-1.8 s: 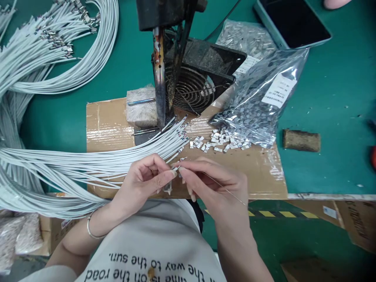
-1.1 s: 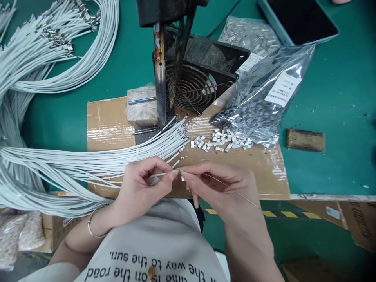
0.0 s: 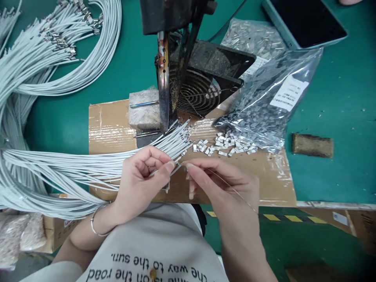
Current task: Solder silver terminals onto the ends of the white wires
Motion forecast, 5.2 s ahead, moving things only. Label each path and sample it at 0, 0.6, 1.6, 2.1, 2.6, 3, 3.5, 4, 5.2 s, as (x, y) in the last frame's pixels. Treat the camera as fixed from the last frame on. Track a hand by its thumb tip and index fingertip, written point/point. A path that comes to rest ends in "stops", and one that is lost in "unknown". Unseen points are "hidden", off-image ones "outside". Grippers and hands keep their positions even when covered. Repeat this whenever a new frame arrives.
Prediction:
thin solder wire: (230, 186) (227, 191) (226, 187) (225, 194) (226, 190) (233, 195) (224, 187) (234, 200) (233, 193)
small silver terminal: (185, 168) (183, 169) (182, 168) (180, 171) (182, 174) (184, 175) (180, 173) (180, 168) (179, 166)
left hand: (176, 165)/(170, 167) (179, 166)/(171, 167) (176, 165)/(171, 168) (175, 167)/(172, 175) (176, 168)/(171, 173) (176, 173)/(173, 178) (175, 167)/(168, 169) (172, 173)/(173, 174) (177, 168)/(172, 168)
right hand: (188, 165)/(186, 166) (184, 169)/(182, 165) (183, 167)/(181, 164) (182, 173)/(179, 164) (183, 173)/(180, 167) (188, 171)/(184, 172) (179, 172)/(178, 165) (184, 170)/(177, 178) (184, 165)/(175, 165)

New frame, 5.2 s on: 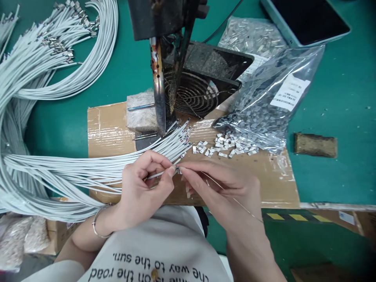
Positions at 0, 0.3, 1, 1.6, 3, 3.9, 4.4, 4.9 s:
thin solder wire: (233, 197) (240, 192) (229, 193) (216, 210) (231, 188) (214, 177) (207, 172) (206, 169)
white wire: (156, 175) (156, 176) (154, 175) (154, 177) (155, 174) (145, 155) (143, 148) (142, 148)
small silver terminal: (178, 170) (184, 173) (179, 175) (178, 171) (179, 172) (168, 146) (165, 140) (164, 139)
left hand: (176, 172)/(171, 172) (176, 172)/(171, 175) (171, 166)/(168, 174) (175, 169)/(169, 173) (173, 169)/(170, 176) (164, 152)/(159, 154) (160, 145)/(154, 146) (159, 142)/(154, 145)
right hand: (183, 169)/(173, 169) (188, 170)/(182, 173) (182, 174)/(181, 171) (186, 174)/(178, 173) (184, 168)/(182, 164) (189, 156)/(192, 165) (178, 153)/(184, 156) (180, 149)/(184, 155)

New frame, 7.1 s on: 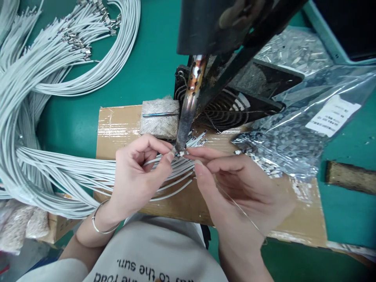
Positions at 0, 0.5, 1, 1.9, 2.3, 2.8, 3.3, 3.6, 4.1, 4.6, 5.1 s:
thin solder wire: (231, 200) (231, 199) (230, 196) (228, 198) (267, 200) (336, 243) (252, 199) (267, 199) (274, 207) (290, 210) (300, 233)
white wire: (154, 161) (154, 160) (154, 160) (153, 161) (165, 184) (164, 195) (143, 211) (141, 218) hidden hidden hidden
small silver terminal: (182, 154) (182, 154) (182, 154) (181, 155) (199, 180) (204, 182) hidden hidden hidden hidden hidden
small bunch of white wires: hidden hidden hidden hidden hidden hidden hidden (140, 177) (145, 182) (165, 206) (167, 198)
small silver terminal: hidden hidden hidden hidden hidden hidden hidden hidden (226, 168) (240, 167) (241, 184)
left hand: (174, 159)/(170, 160) (175, 160)/(171, 161) (177, 160)/(171, 161) (173, 156)/(170, 161) (185, 179)/(185, 185) (142, 204)/(146, 199) (131, 216)/(128, 224) (111, 190)/(101, 183) (136, 195)/(127, 191) (167, 234)/(157, 243) (184, 216)/(176, 202)
right hand: (194, 167)/(201, 173) (195, 167)/(201, 174) (194, 166)/(200, 172) (191, 165)/(196, 170) (241, 160)/(240, 164) (324, 184)/(257, 173) (211, 164)/(210, 161) (222, 167)/(225, 163) (226, 169)/(230, 166) (235, 168)/(244, 171) (238, 182)/(244, 184)

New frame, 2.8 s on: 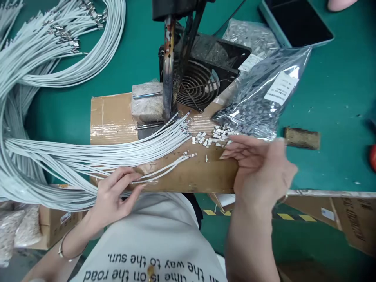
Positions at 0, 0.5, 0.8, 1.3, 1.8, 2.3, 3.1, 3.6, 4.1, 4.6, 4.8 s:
thin solder wire: (284, 176) (230, 164) (241, 161) (246, 164) (256, 163) (261, 174) (204, 189) (204, 190) (222, 197) (208, 190) (195, 200)
white wire: (157, 173) (140, 192) (137, 198) hidden hidden hidden hidden hidden hidden hidden hidden
small bunch of white wires: hidden hidden (135, 161) (139, 166) (158, 176) (160, 171) (150, 168) (150, 171) (145, 174) (150, 174) (147, 170)
small silver terminal: hidden hidden hidden (208, 140) (219, 137) (219, 147) (168, 173) (171, 176) (172, 183) (172, 180) (166, 172)
left hand: (138, 183)/(141, 177) (129, 197)/(125, 205) (107, 175)/(97, 169) (132, 176)/(123, 173) (160, 194)/(152, 203) (174, 177)/(168, 171) (166, 171)/(158, 182) (170, 179)/(156, 181) (171, 183)/(159, 191) (167, 170)/(155, 184) (166, 168)/(158, 174)
right hand: (275, 135)/(231, 139) (196, 141)/(196, 138) (205, 142)/(208, 138) (208, 142)/(212, 139) (215, 138)/(222, 140) (216, 146)/(221, 147) (171, 173)/(166, 172) (172, 175)/(165, 174) (173, 184)/(173, 190) (170, 175)/(168, 181) (168, 176)/(161, 176)

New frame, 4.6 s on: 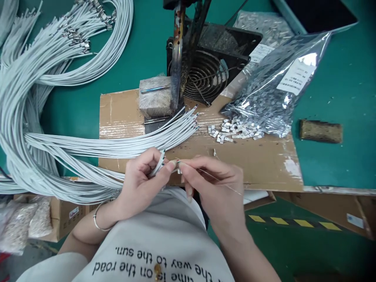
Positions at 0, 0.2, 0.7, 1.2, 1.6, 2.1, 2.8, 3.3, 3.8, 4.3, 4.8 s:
thin solder wire: (217, 179) (204, 188) (225, 182) (216, 178) (213, 178) (211, 184) (220, 165) (216, 161) (214, 161) (225, 160) (211, 146)
small bunch of white wires: (157, 166) (154, 162) (150, 161) (149, 158) (150, 161) (153, 162) (149, 153) (149, 147) (149, 145) (146, 138) (146, 129)
small silver terminal: (179, 169) (174, 162) (185, 167) (180, 163) (177, 163) (177, 163) (179, 152) (178, 148) (177, 146) (176, 133) (177, 121)
left hand: (175, 160)/(162, 175) (173, 158)/(165, 165) (178, 166)/(171, 166) (172, 155)/(169, 161) (177, 158)/(172, 162) (176, 158)/(170, 162) (173, 152)/(170, 157) (172, 147)/(172, 152) (172, 145)/(171, 150) (171, 135)/(168, 138) (169, 124)/(168, 125)
right hand: (178, 165)/(175, 170) (176, 167)/(169, 165) (190, 165)/(179, 167) (181, 164)/(178, 158) (180, 161)/(178, 159) (178, 164)/(178, 162) (184, 149)/(182, 147) (182, 147)/(180, 139) (183, 145)/(180, 137) (205, 138)/(201, 146) (188, 133)/(194, 136)

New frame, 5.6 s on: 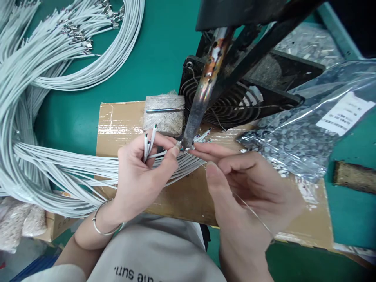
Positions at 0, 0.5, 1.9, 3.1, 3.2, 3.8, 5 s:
right hand: (206, 162)/(213, 177) (207, 163)/(212, 177) (203, 164)/(209, 179) (201, 163)/(209, 176) (201, 163)/(210, 175) (202, 163)/(208, 175) (199, 162)/(205, 173)

